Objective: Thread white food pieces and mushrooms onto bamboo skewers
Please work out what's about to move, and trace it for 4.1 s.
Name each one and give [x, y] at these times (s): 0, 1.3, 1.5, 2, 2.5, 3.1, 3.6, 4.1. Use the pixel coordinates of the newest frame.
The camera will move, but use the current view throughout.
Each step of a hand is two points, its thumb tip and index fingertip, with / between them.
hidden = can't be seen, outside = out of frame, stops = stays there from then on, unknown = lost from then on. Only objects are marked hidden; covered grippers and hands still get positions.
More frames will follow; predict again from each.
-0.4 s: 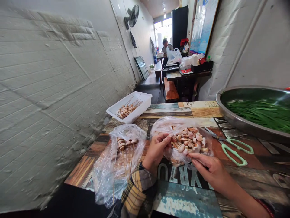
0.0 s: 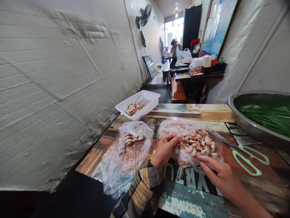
bamboo skewer with garlic cloves: [191, 151] [188, 149] [189, 146] [183, 147] stops
garlic clove: hidden [165, 137] [169, 136] [170, 132] [170, 132] [172, 135] [173, 137] [174, 137]
left hand: [181, 137]/[182, 142] [170, 135]/[172, 130] [175, 137]/[174, 128] [174, 134]/[174, 126] [175, 134]/[174, 126] [170, 131]/[176, 136] [173, 133]/[174, 143] [174, 134]/[172, 144]
right hand: [201, 164]/[194, 159] [197, 153]/[190, 148] [195, 155]/[189, 151] [192, 157]/[185, 153] stops

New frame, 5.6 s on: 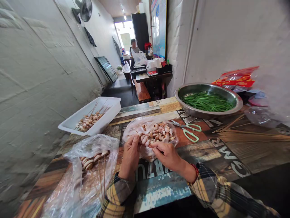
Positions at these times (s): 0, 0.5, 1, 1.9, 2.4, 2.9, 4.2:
bamboo skewer with garlic cloves: [146, 142] [154, 133] [162, 124] [151, 137] [150, 139] [148, 144] [147, 145]
left hand: [139, 135]/[142, 140] [135, 136]/[138, 135] unknown

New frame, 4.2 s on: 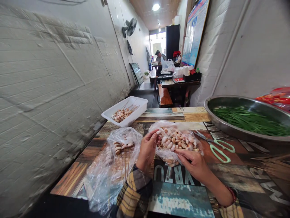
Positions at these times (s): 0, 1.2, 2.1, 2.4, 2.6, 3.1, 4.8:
garlic clove: [158, 133] [159, 133] [160, 134] [159, 137] [159, 137] [160, 137] [162, 138]
left hand: [159, 134]/[159, 130] [160, 135]/[160, 131] [157, 132]/[161, 134] [159, 134]/[160, 141] [159, 134]/[160, 142] [160, 134]/[160, 143] [160, 136]/[165, 140]

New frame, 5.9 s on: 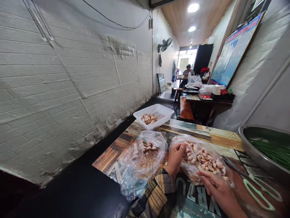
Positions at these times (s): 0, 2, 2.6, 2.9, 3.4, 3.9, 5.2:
bamboo skewer with garlic cloves: [192, 160] [213, 154] [158, 148] [135, 143] [148, 149] stops
left hand: [186, 144]/[188, 146] [154, 143]/[158, 138] [169, 164]/[174, 158] [143, 149]/[146, 158] [149, 152]/[150, 160] [148, 152]/[151, 156] [149, 154]/[148, 150]
right hand: [201, 179]/[198, 174] [217, 169]/[214, 167] [169, 163]/[167, 169] [164, 144]/[160, 148] [167, 127]/[166, 127] [166, 125]/[164, 122] [164, 128]/[163, 129]

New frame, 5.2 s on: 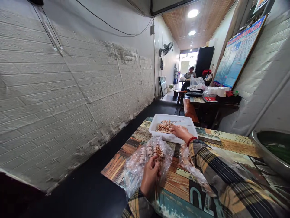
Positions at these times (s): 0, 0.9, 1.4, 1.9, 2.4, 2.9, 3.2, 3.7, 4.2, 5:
bamboo skewer with a few garlic cloves: [169, 129] [167, 142] [179, 164] [203, 188] [240, 204] [247, 203] [245, 201] [252, 194] [228, 169] [240, 177]
left hand: [160, 161]/[158, 157] [159, 160]/[157, 156] [159, 167]/[160, 162] [201, 185]/[196, 183] [241, 189]/[227, 176] [246, 186]/[229, 170] [239, 182]/[227, 166] [220, 148]/[213, 142] [231, 161]/[223, 159] [247, 173]/[233, 167]
right hand: [172, 133]/[172, 134] [181, 155]/[175, 155] [201, 191]/[191, 189] outside/[206, 212] outside outside/[235, 211] outside/[237, 211] [268, 210]/[245, 206] [236, 175]/[223, 175] [248, 185]/[231, 187]

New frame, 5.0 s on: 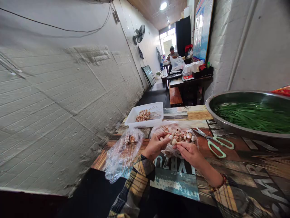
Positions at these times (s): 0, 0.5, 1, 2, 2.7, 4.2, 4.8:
bamboo skewer with a few garlic cloves: [174, 142] [174, 144] [180, 138] [178, 140] [176, 138] [183, 134] [178, 135]
left hand: [172, 138]/[171, 136] [163, 129]/[162, 131] [168, 129]/[166, 127] [183, 139]/[180, 140] [180, 138]/[179, 145] [186, 137]/[182, 127] [178, 136]/[177, 129]
right hand: [177, 145]/[172, 150] [179, 147]/[175, 153] [182, 141]/[177, 144] [179, 144]/[174, 147] [178, 145]/[178, 151] [184, 136]/[183, 143] [179, 138]/[178, 145]

